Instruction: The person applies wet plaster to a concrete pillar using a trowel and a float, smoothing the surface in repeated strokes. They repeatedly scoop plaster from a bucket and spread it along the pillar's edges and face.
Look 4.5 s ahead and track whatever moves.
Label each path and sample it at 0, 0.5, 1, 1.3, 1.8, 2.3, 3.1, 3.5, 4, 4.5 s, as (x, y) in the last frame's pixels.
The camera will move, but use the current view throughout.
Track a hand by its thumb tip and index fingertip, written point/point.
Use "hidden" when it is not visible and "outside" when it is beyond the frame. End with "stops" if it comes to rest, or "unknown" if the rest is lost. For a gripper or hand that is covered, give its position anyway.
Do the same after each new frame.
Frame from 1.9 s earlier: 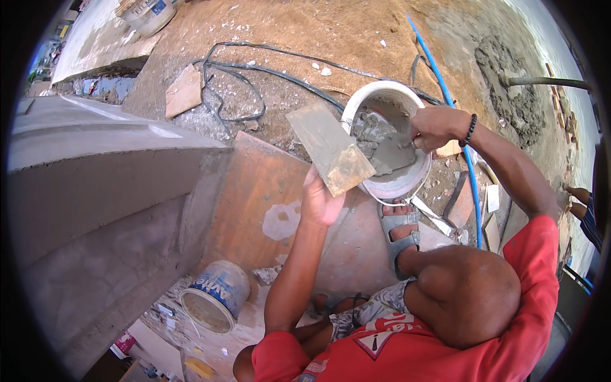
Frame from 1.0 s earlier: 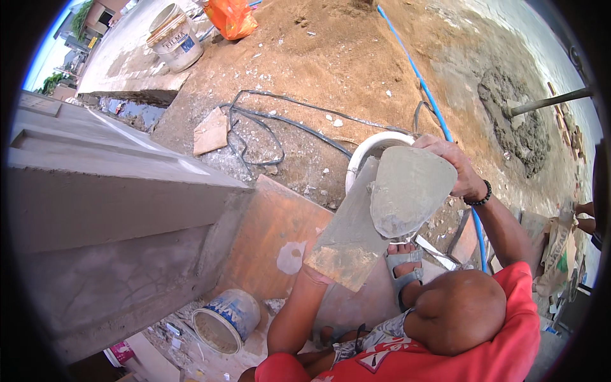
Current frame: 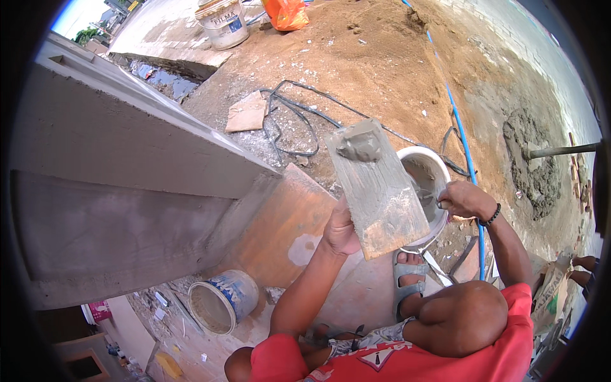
rectangular plastering float: (378, 189) (352, 148) (339, 174) (311, 198) (301, 197) (288, 183) (284, 175) (300, 189) (279, 186) (300, 177)
wooden-handled round-nosed trowel: (430, 195) (417, 208) stops
left hand: (339, 198)/(374, 180) (329, 164)/(342, 135) (307, 185)/(305, 159) (211, 248)/(201, 226) (262, 351)/(247, 332) (257, 339)/(242, 321) (262, 343)/(247, 323) (263, 342)/(248, 322) (269, 344)/(254, 325) (275, 350)/(258, 331)
right hand: (450, 207)/(444, 202) (395, 166)/(372, 163) (365, 179)/(337, 175) (327, 196)/(313, 195) (311, 194)/(300, 195) (296, 182)/(288, 182) (294, 171)/(278, 177) (309, 184)/(300, 184) (287, 186)/(275, 185) (313, 175)/(299, 178)

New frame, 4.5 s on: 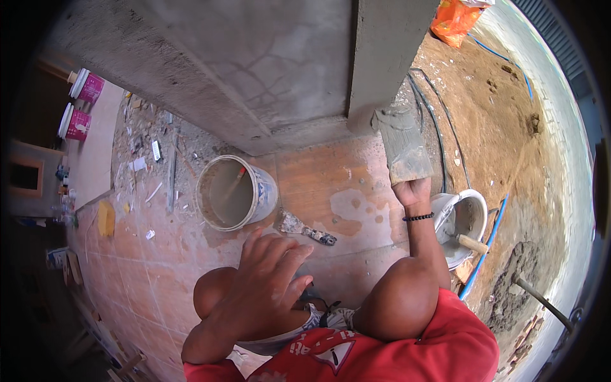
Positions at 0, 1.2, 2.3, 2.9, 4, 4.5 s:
rectangular plastering float: (404, 145) (375, 103) (385, 134) (429, 135) (365, 115) (380, 160)
left hand: (308, 280)/(307, 249) (307, 289)/(309, 254) (310, 287)/(305, 256) (306, 290)/(307, 258) (305, 297)/(302, 265) (304, 296)/(299, 263)
right hand: (415, 153)/(402, 146) (384, 114)/(373, 109) (392, 140)/(384, 133) (440, 149)/(425, 136) (373, 125)/(363, 119) (392, 158)/(383, 153)

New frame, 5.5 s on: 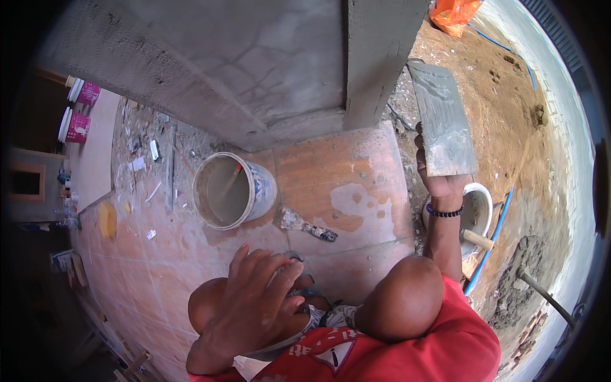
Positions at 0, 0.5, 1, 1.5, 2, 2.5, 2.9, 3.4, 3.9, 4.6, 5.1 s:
rectangular plastering float: (442, 120) (378, 146) (375, 126) (442, 96) (383, 151) (378, 136) (387, 107) (388, 142) (361, 142) (409, 122) (357, 145)
left hand: (298, 301)/(298, 267) (296, 297)/(294, 263) (306, 298)/(301, 265) (318, 302)/(314, 268) (308, 301)/(308, 265) (309, 301)/(306, 269) (315, 306)/(315, 271) (310, 308)/(309, 273) (303, 305)/(302, 271) stops
right hand: (452, 133)/(434, 121) (388, 147)/(380, 143) (378, 129)/(370, 125) (451, 109)/(435, 94) (396, 149)/(387, 145) (383, 137)/(375, 134) (392, 114)/(382, 108) (399, 145)/(388, 139) (366, 145)/(357, 141) (419, 130)/(400, 122) (364, 147)/(355, 142)

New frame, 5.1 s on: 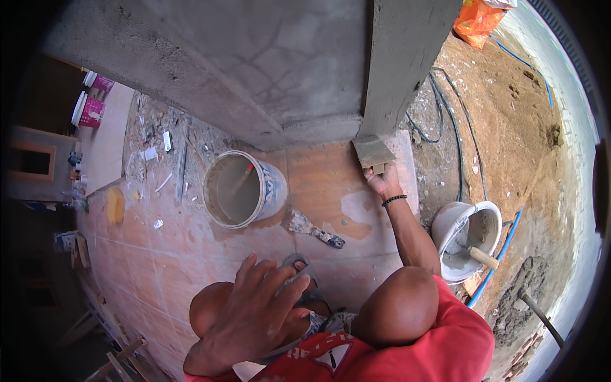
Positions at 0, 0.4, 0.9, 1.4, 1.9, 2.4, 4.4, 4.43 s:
rectangular plastering float: (373, 152) (380, 129) (396, 160) (400, 135) (462, 147) (412, 102) (462, 10) (458, 9)
left hand: (307, 313)/(304, 280) (308, 314)/(307, 282) (305, 313)/(305, 280) (307, 314)/(307, 283) (305, 317)/(306, 285) (309, 315)/(307, 282) (315, 315)/(321, 283) (314, 316)/(320, 283)
right hand: (381, 154)/(372, 149) (386, 137)/(377, 131) (407, 161)/(397, 156) (405, 139)/(398, 134) (468, 157)/(452, 129) (414, 114)/(428, 76) (473, 42)/outside (472, 41)/outside

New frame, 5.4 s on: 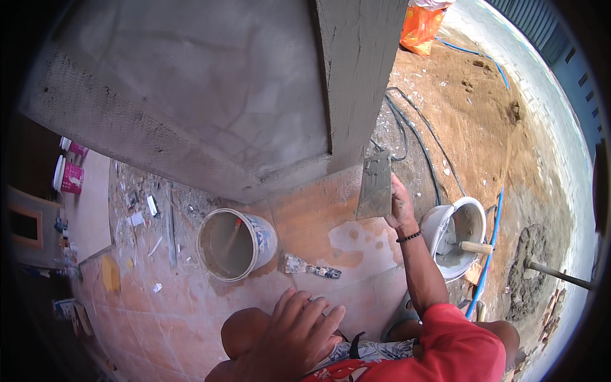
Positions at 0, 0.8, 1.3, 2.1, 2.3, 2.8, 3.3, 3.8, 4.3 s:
rectangular plastering float: (376, 185) (363, 172) (408, 128) (365, 165) (368, 144) (438, 124) (354, 180) (372, 130) (416, 157)
left hand: (327, 341)/(330, 316) (341, 350)/(341, 319) (343, 355)/(343, 324) (339, 355)/(345, 328) (339, 357)/(347, 332) (346, 362)/(348, 335) (343, 356)/(348, 332) stops
right hand: (385, 187)/(377, 168) (371, 170)/(363, 167) (412, 138)/(393, 128) (371, 162)/(363, 158) (377, 146)/(366, 141) (441, 125)/(414, 115) (361, 177)/(352, 175) (379, 133)/(368, 124) (424, 157)/(406, 151)

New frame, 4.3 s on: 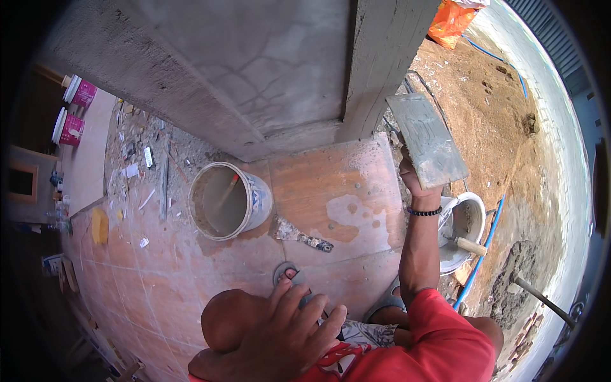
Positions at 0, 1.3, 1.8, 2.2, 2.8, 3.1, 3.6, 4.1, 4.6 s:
rectangular plastering float: (427, 139) (418, 88) (451, 53) (400, 12) outside outside (432, 42) hidden hidden
left hand: (328, 337)/(339, 309) (333, 343)/(342, 316) (323, 337)/(330, 309) (326, 331)/(336, 303) (330, 339)/(337, 309) (331, 335)/(344, 308) (335, 329)/(344, 291) (345, 309)/(356, 277) (343, 281)/(348, 255)
right hand: (434, 141)/(417, 131) (426, 90)/(413, 79) (472, 58)/(465, 9) (403, 44)/outside (441, 36)/outside unknown

